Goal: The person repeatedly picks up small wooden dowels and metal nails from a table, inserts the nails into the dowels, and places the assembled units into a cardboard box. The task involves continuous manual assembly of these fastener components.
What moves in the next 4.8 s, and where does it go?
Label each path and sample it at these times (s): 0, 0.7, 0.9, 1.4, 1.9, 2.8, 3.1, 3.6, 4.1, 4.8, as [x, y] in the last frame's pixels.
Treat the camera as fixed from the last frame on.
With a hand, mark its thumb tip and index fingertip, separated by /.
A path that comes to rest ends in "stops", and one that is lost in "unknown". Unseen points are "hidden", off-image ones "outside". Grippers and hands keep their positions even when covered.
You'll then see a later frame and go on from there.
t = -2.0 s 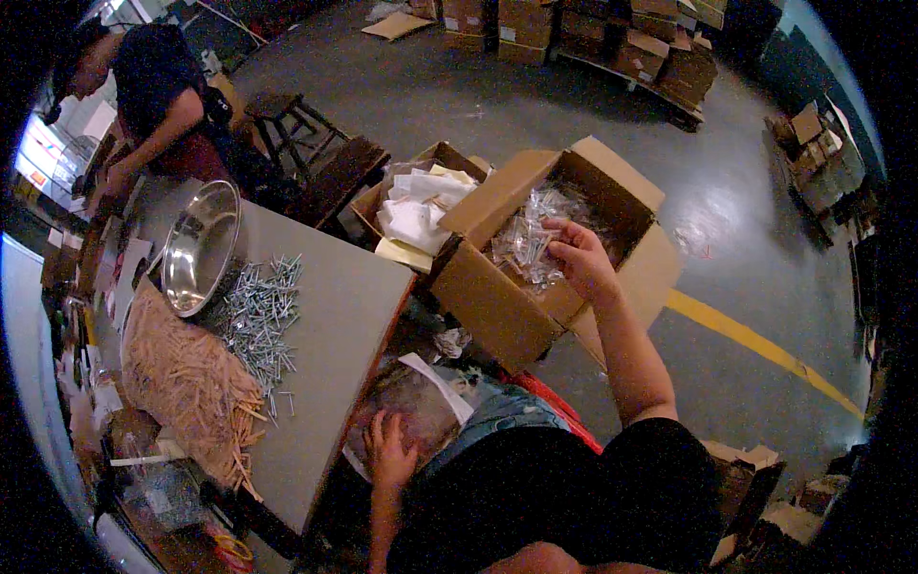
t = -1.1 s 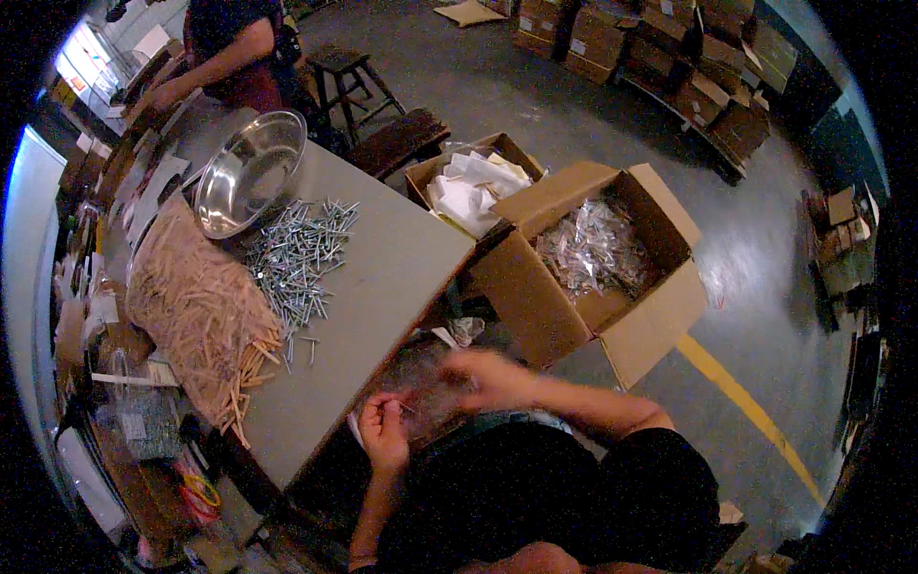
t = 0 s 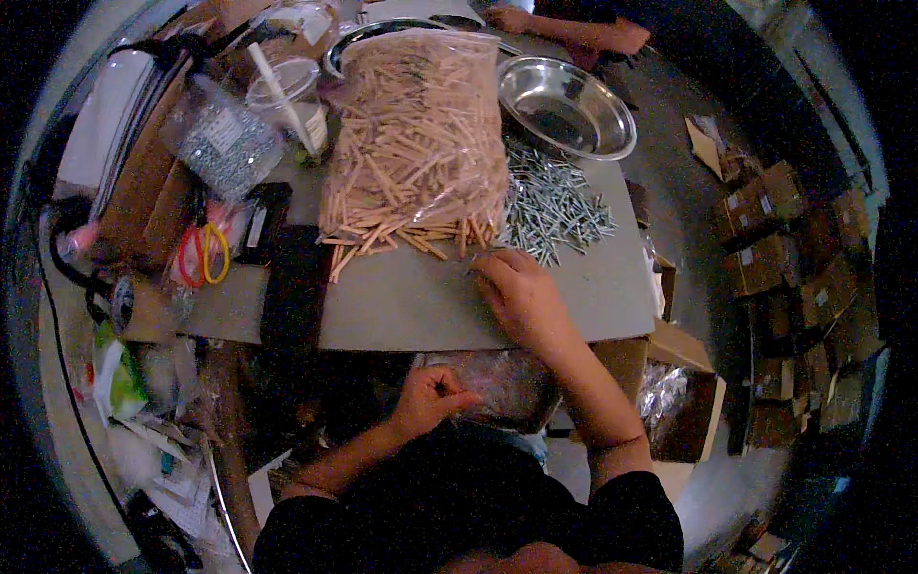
small clear plastic bag: [470, 389] [489, 384] [482, 391] [487, 382] [498, 375] [508, 389] [524, 391] [550, 395] [651, 384] hidden
small bunch of metal screws: hidden [486, 270] [486, 270] [484, 262] [487, 347] hidden hidden hidden hidden hidden
left hand: [468, 393]/[462, 395] [499, 406]/[503, 389] [508, 410]/[509, 396] [505, 405]/[496, 391] [512, 401]/[517, 378] [518, 414]/[516, 367] [513, 398]/[510, 381] [517, 388]/[514, 382] [492, 392]/[496, 382] [510, 386]/[516, 370]
right hand: [486, 283]/[481, 268] [500, 385]/[487, 371] [486, 403]/[470, 388] [510, 282]/[501, 270] [513, 360]/[496, 348] [537, 403]/[533, 388] [536, 399]/[539, 386] [560, 405]/[568, 398] [642, 375]/[650, 370] [441, 265]/[436, 253]

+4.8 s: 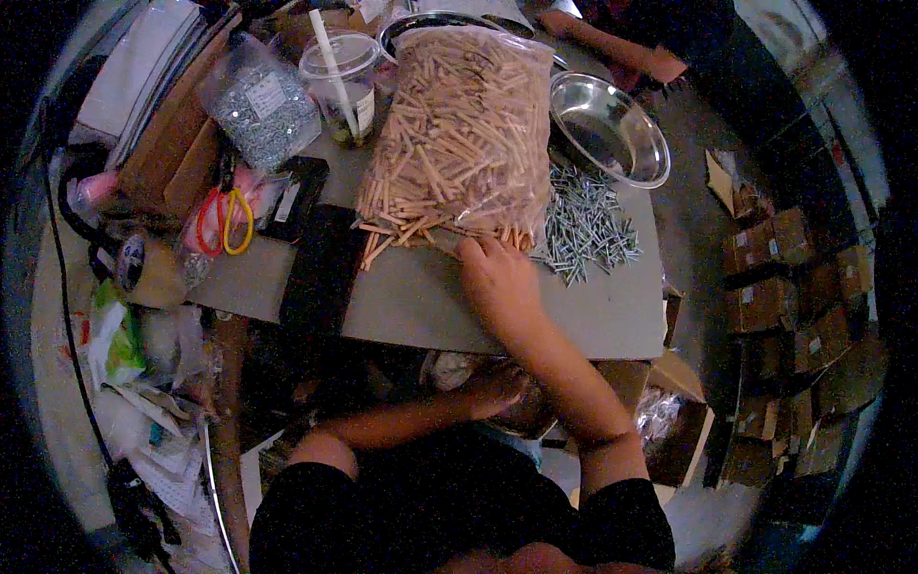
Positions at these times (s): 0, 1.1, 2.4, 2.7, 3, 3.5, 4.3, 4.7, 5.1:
small clear plastic bag: hidden [507, 381] [501, 401] [512, 392] [501, 391] [501, 392] [503, 396] [505, 389] [510, 384]
wooden dowel: hidden [557, 375] [525, 396] hidden hidden hidden hidden hidden hidden
small bunch of metal screws: hidden hidden hidden hidden [572, 270] [566, 316] [563, 323] [552, 317] [516, 370]
left hand: [515, 391]/[522, 376] [506, 377]/[508, 367] [512, 426]/[504, 406] [521, 418]/[519, 394] [516, 412]/[516, 394] [519, 416]/[514, 394] [520, 415]/[515, 399] [520, 411]/[516, 396] [525, 403]/[535, 381]
right hand: [474, 265]/[471, 253] [574, 381]/[578, 376] [541, 402]/[549, 389] [515, 418]/[510, 404] [579, 290]/[577, 272] [570, 333]/[585, 318] [566, 341]/[578, 326] [555, 331]/[561, 315] [530, 381]/[519, 367]

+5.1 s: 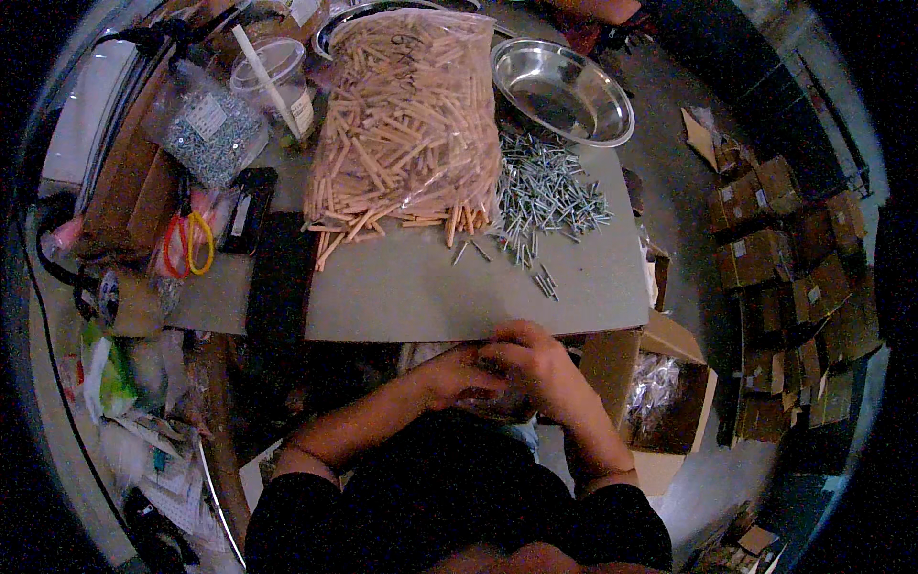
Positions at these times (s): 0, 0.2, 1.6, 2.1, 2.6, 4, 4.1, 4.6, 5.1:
small clear plastic bag: hidden hidden hidden [482, 366] [484, 362] [488, 378] [497, 369] [499, 366] [509, 367]
small bunch of metal screws: [545, 283] [545, 283] [545, 283] [545, 283] [545, 283] [545, 283] [545, 283] [534, 303] [518, 358]
left hand: [505, 386]/[515, 362] [507, 405]/[521, 364] [508, 370]/[506, 363] [493, 374]/[489, 372] [485, 360]/[487, 359] [503, 399]/[503, 373] [500, 395]/[499, 373] [516, 387]/[517, 370] [522, 402]/[532, 372]
right hand: [504, 365]/[489, 351] [510, 390]/[496, 376] [612, 368]/[621, 361] [459, 240]/[447, 228] [527, 331]/[530, 312] [494, 382]/[496, 373] [495, 384]/[497, 373] [547, 307]/[541, 293] [525, 384]/[516, 370]

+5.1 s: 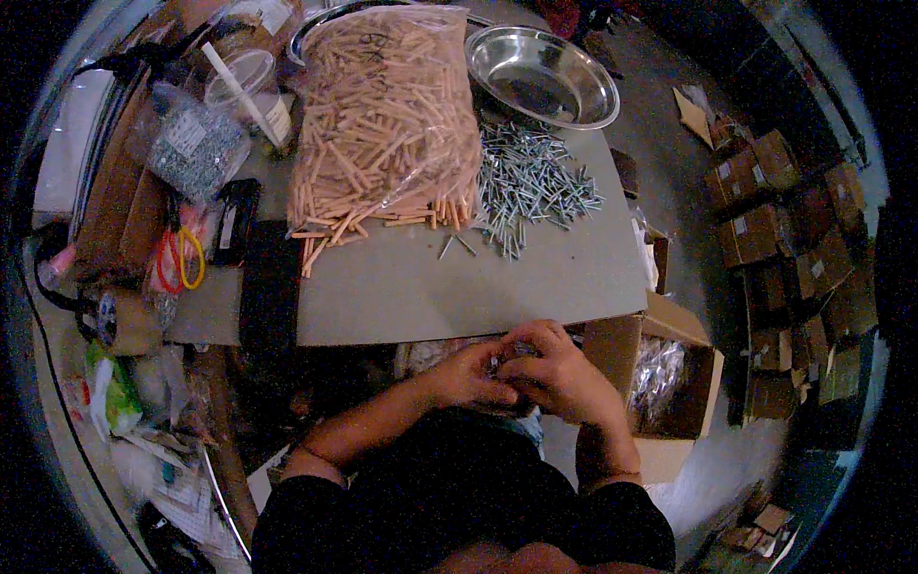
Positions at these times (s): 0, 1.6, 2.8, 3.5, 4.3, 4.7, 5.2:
small bunch of metal screws: hidden hidden hidden [470, 251] [509, 285] [506, 289] [491, 346]
left hand: [519, 397]/[529, 366] [491, 369]/[490, 359] [507, 388]/[499, 369] [504, 397]/[498, 377] [507, 399]/[500, 386] [506, 389]/[498, 377] [518, 386]/[528, 359]
right hand: [520, 379]/[510, 365] [467, 258]/[463, 242] [529, 370]/[526, 359] [466, 258]/[479, 252] [515, 309]/[519, 298] [519, 303]/[522, 288] [512, 367]/[497, 356]

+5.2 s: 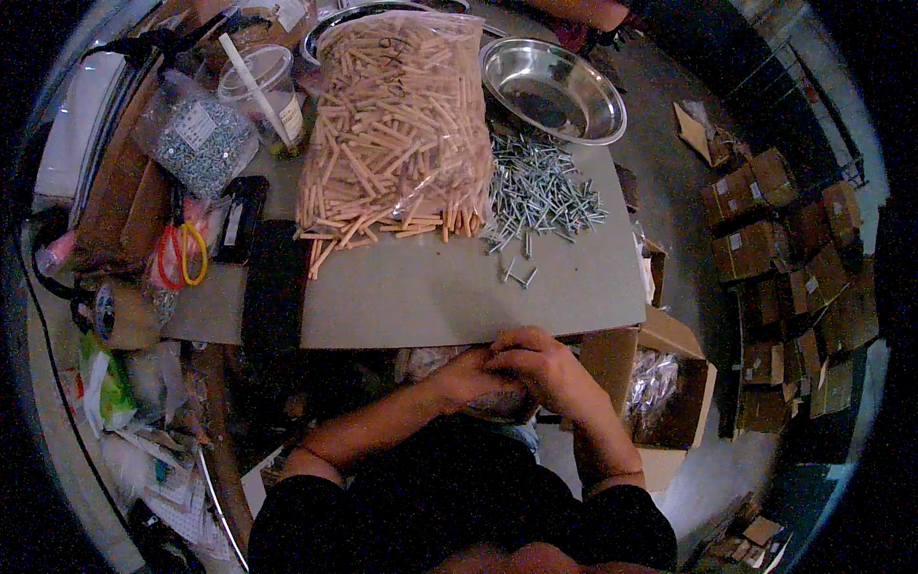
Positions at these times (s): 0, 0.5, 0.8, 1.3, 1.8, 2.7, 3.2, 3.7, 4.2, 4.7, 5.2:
small clear plastic bag: [498, 387] [497, 376] [512, 383] [648, 405] hidden hidden hidden hidden hidden hidden hidden
small bunch of metal screws: [518, 274] [518, 274] [518, 274] [518, 274] [518, 274] [518, 274] [518, 274] [522, 275] [525, 278] [513, 288] [511, 314]
left hand: [519, 394]/[528, 368] [514, 399]/[512, 366] [504, 382]/[499, 375] [501, 384]/[504, 376] [505, 382]/[508, 375] [494, 386]/[492, 376] [498, 396]/[500, 368] [511, 401]/[504, 385] [507, 400]/[501, 386] [503, 393]/[495, 383] [493, 363]/[502, 359]
right hand: [515, 375]/[501, 364] [524, 397]/[520, 382] [518, 390]/[519, 377] [653, 380]/[660, 379] [524, 314]/[522, 296] [427, 249]/[415, 233] [453, 353]/[443, 339] [518, 283]/[533, 269] [525, 285]/[532, 261] [524, 300]/[528, 279] [527, 325]/[512, 287]

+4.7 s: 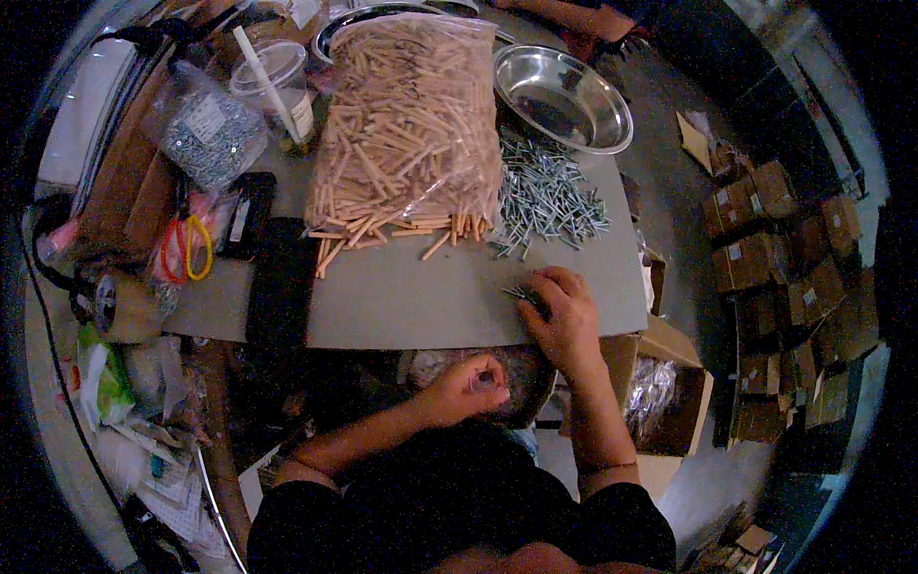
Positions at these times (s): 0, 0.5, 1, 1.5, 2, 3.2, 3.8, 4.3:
small clear plastic bag: [483, 380] [484, 385] [490, 385] [498, 383] [511, 390] hidden hidden hidden
small clear plastic bag: hidden hidden hidden hidden hidden hidden [482, 378] [503, 392]
wooden dowel: [435, 247] [435, 247] [435, 247] [435, 247] [435, 247] hidden [532, 312] [535, 365]
small bunch of metal screws: [519, 293] [517, 318] [506, 340] hidden hidden hidden hidden hidden
left hand: [506, 396]/[498, 386] [497, 367]/[506, 362] [508, 365]/[517, 368] [511, 414]/[522, 383] [507, 378]/[501, 372] [505, 375]/[510, 358] [489, 371]/[487, 365] [496, 398]/[493, 385]
right hand: [529, 305]/[534, 284] [532, 330]/[518, 291] [519, 345]/[506, 323] [522, 392]/[512, 381] [519, 385]/[527, 377] [460, 276]/[448, 257] [524, 322]/[528, 310] [554, 365]/[560, 355]

